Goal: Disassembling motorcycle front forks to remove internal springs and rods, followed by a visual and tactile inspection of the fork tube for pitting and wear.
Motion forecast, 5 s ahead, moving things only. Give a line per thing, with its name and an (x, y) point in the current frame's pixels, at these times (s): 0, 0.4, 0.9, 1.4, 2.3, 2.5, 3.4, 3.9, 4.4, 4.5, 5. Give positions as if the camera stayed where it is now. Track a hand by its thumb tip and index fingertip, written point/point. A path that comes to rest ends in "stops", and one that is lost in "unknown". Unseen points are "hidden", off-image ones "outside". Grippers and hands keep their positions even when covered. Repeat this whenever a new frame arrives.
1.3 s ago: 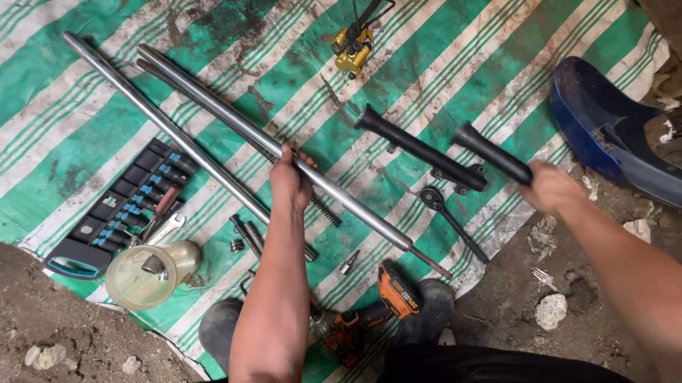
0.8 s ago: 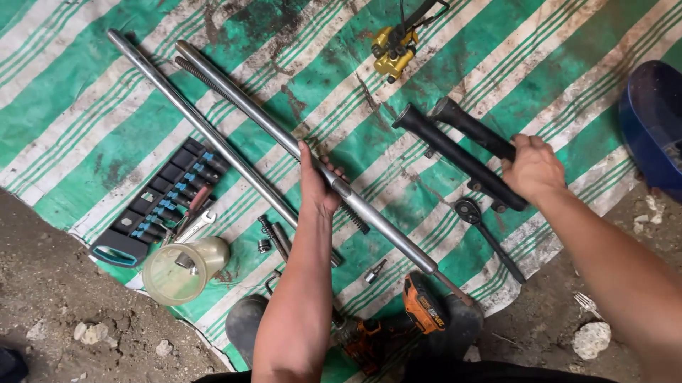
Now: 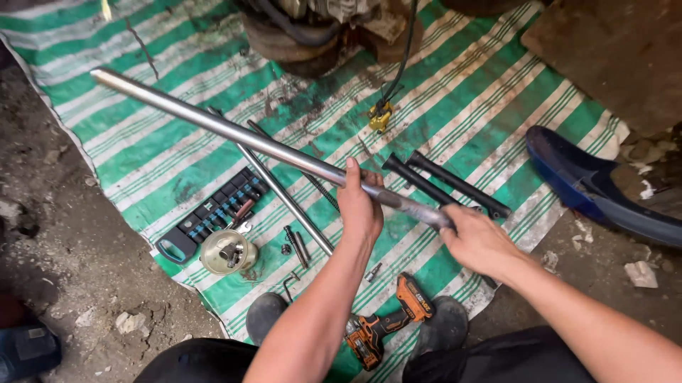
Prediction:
chrome fork tube with worn patch: (298, 161) (313, 236) (299, 257) (299, 239) (300, 248) (298, 249) (299, 248) (299, 252) stops
left hand: (347, 155)/(361, 174) (371, 228)/(394, 227) (367, 256)/(362, 238) (363, 241)/(352, 224) (367, 256)/(355, 238) (364, 251)/(355, 234) (365, 251)/(357, 234) (367, 264)/(354, 244) stops
right hand: (443, 234)/(444, 220) (516, 239)/(540, 251) (506, 230)/(521, 224) (442, 241)/(467, 193) (387, 326)/(422, 257) (382, 322)/(415, 252) (375, 332)/(404, 258) (378, 336)/(413, 265) stops

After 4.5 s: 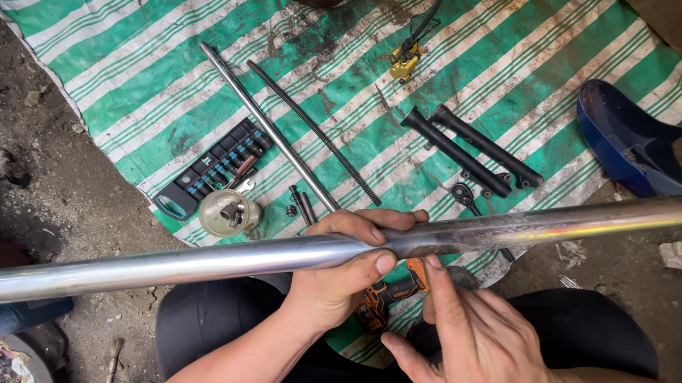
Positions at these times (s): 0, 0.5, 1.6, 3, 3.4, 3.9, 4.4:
chrome fork tube with worn patch: (305, 252) (305, 252) (315, 248) (319, 235) (318, 232) stops
left hand: (389, 266)/(375, 246) (387, 267)/(372, 246) (397, 259)/(382, 238) (389, 244)/(385, 226) (388, 237)/(386, 221) stops
right hand: (392, 329)/(437, 256) (392, 328)/(437, 256) (374, 356)/(394, 342) (373, 358)/(396, 344) (371, 363)/(395, 348) (371, 363)/(398, 352) (370, 362)/(401, 354)

